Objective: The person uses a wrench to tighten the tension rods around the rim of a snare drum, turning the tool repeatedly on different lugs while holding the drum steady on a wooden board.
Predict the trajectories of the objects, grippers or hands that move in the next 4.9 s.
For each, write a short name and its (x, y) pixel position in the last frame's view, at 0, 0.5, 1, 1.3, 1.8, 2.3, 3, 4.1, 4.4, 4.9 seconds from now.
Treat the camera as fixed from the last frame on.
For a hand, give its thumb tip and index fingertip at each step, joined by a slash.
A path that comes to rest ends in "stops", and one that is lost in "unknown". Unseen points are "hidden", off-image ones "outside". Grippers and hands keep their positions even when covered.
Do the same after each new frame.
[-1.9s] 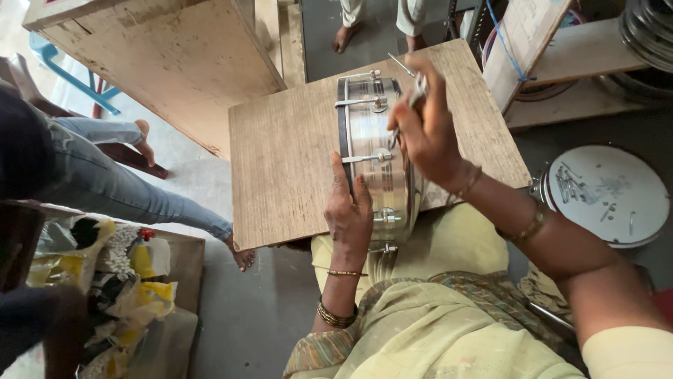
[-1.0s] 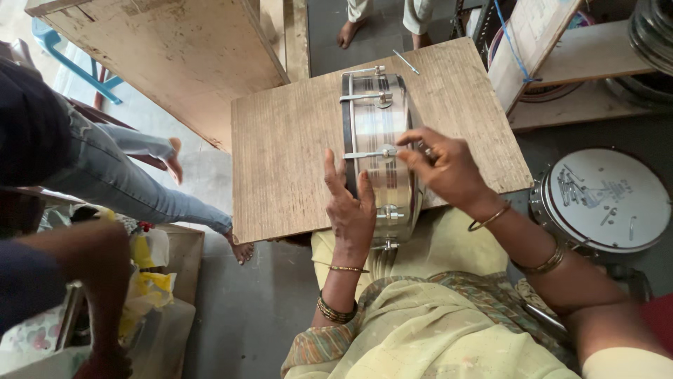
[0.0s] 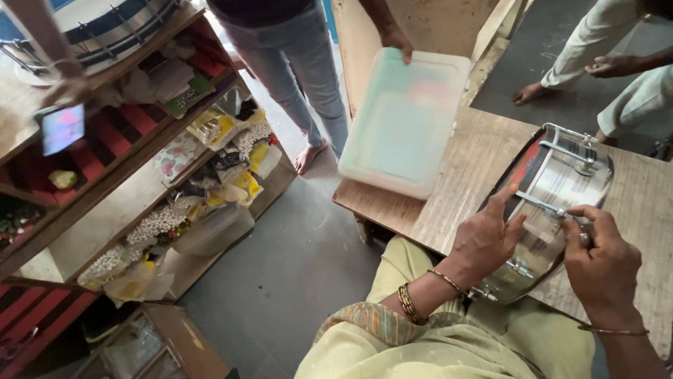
chrome snare drum: (542, 213) (539, 209) (539, 204) (542, 204) (548, 214) (547, 216) (536, 211) (521, 199) (536, 207) (565, 218)
steel open-end wrench: (584, 232) (580, 226) (577, 218) (576, 220) (585, 230) (582, 233) (586, 235) (579, 219) (645, 231) (650, 246)
left hand: (521, 219)/(509, 184) (518, 216)/(504, 179) (516, 210)/(502, 176) (518, 208)/(502, 176) (522, 216)/(509, 184) (521, 219)/(509, 185) (520, 220)/(508, 184) (500, 207)/(486, 173) (508, 219)/(500, 181) (539, 228)/(532, 183)
right hand: (566, 221)/(576, 217) (562, 219)/(573, 210) (562, 210)/(567, 204) (556, 208)/(566, 199) (569, 214)/(576, 206) (562, 222)/(572, 211) (564, 216)/(570, 206) (561, 199)/(560, 190) outside (672, 225)/(667, 218)

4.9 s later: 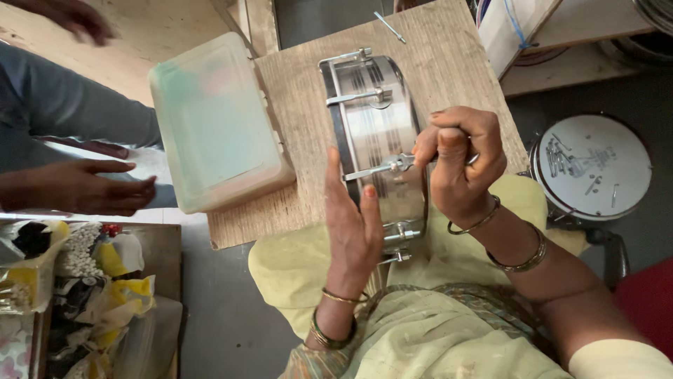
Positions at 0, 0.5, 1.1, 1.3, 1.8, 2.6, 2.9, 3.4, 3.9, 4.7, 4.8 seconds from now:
steel open-end wrench: (444, 159) (433, 155) (438, 175) (443, 184) (443, 110) (447, 146) (429, 178) (435, 147) (420, 134) (427, 125) (436, 160)
left hand: (367, 185)/(330, 149) (392, 134)/(358, 93) (390, 123)/(356, 85) (382, 121)/(351, 84) (373, 122)/(344, 80) (363, 130)/(335, 84) (366, 128)/(336, 83) (361, 128)/(332, 81) stops
right hand: (445, 131)/(440, 119) (429, 127)/(431, 125) (417, 179)/(432, 160) (428, 176)/(441, 175) (439, 91)/(444, 86) (442, 129)/(450, 116) (414, 159)/(417, 155) (427, 135)/(435, 111) (414, 113)/(409, 95) (420, 113)/(420, 88) (426, 150)/(433, 130)

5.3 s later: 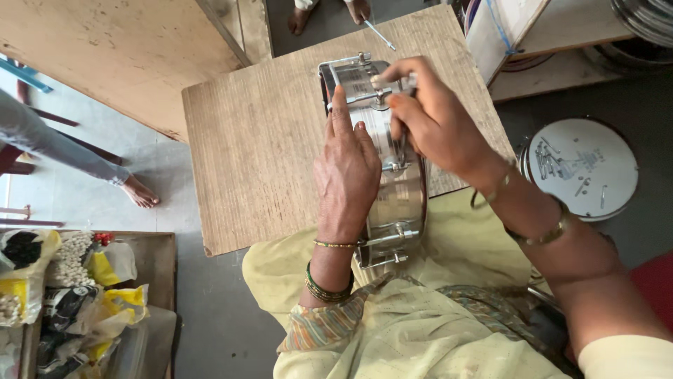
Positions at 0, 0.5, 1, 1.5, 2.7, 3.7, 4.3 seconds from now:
steel open-end wrench: (406, 121) (399, 136) (417, 162) (397, 124) (401, 117) (398, 134) (416, 144)
right hand: (395, 101)/(388, 84) (394, 125)/(394, 101) (405, 161)/(409, 143) (377, 104)/(370, 84) (390, 93)/(386, 78) (390, 123)/(385, 97) (404, 130)/(405, 106)

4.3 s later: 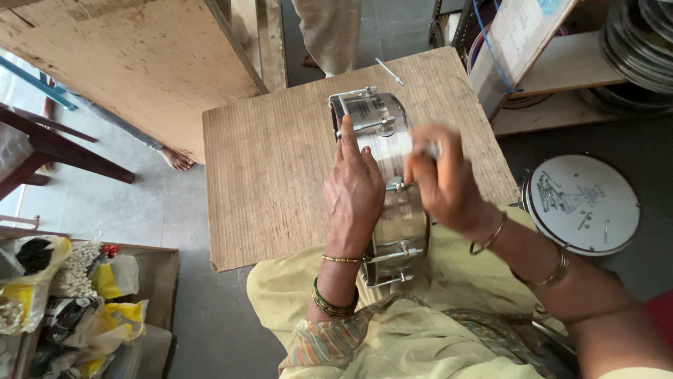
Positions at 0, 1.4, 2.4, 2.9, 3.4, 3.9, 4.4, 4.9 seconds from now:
chrome snare drum: (385, 187) (384, 187) (383, 205) (381, 214) stops
steel open-end wrench: (422, 164) (420, 186) (448, 234) (443, 203) (434, 147) (408, 179) (419, 187) (425, 207)
left hand: (367, 150)/(340, 112) (369, 152)/(344, 113) (363, 215)/(321, 182) (364, 237)/(330, 202) stops
right hand: (411, 151)/(412, 129) (414, 183)/(421, 165) (431, 229)/(430, 231) (441, 205)/(446, 189) (436, 123)/(433, 105) (405, 156)/(396, 136) (410, 176)/(414, 153) (410, 204)/(410, 198)

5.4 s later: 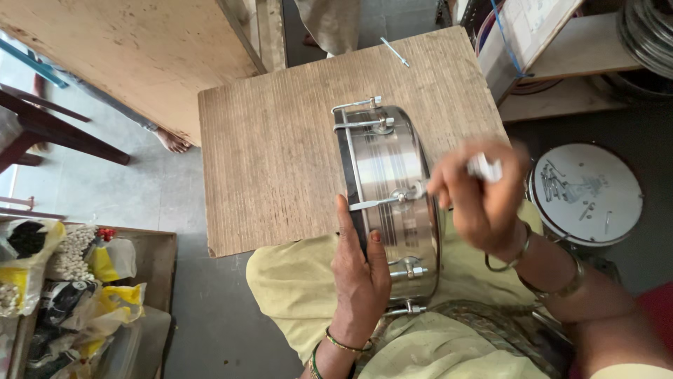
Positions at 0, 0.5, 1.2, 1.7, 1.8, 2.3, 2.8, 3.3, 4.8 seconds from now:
steel open-end wrench: (452, 179) (425, 156) (434, 151) (420, 149) (432, 142) (424, 174) (430, 173) (451, 152) (446, 136)
right hand: (453, 172)/(462, 145) (421, 129)/(418, 107) (438, 130)/(443, 92) (423, 137)/(439, 81) (434, 126)/(457, 67) (416, 172)/(432, 113) (424, 180)/(429, 136) (456, 152)/(463, 111) (445, 130)/(453, 84)

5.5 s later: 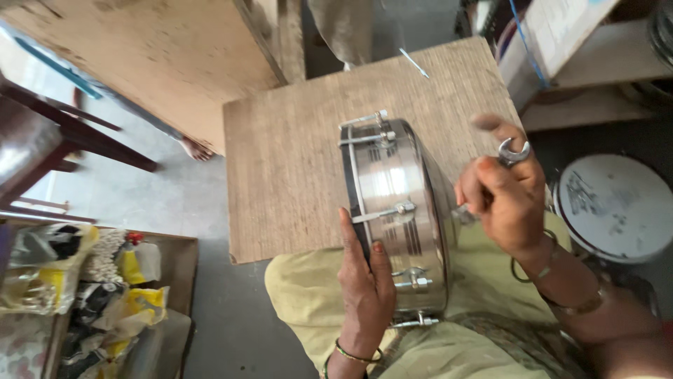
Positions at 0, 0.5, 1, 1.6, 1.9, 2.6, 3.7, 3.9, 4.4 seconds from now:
chrome snare drum: (399, 220) (404, 227) (405, 227) (407, 226) (406, 226) (410, 231) (408, 228) stops
steel open-end wrench: (488, 181) (490, 182) (441, 214) (439, 214) (437, 212) (443, 211) (451, 210) (450, 209) (443, 205)
left hand: (374, 244)/(339, 209) (375, 242)/(339, 208) (383, 242)/(348, 207) (386, 242)/(350, 206) (386, 242)/(349, 207) (392, 242)/(350, 207) (395, 240)/(354, 205) (396, 240)/(354, 204) (391, 234)/(351, 199)
right hand: (489, 161)/(477, 131) (476, 183)/(459, 178) (423, 219)/(421, 196) (425, 215)/(424, 193) (426, 217)/(423, 195) (440, 211)/(424, 190) (427, 217)/(421, 193) (427, 210)/(420, 193) (420, 210)/(415, 188)

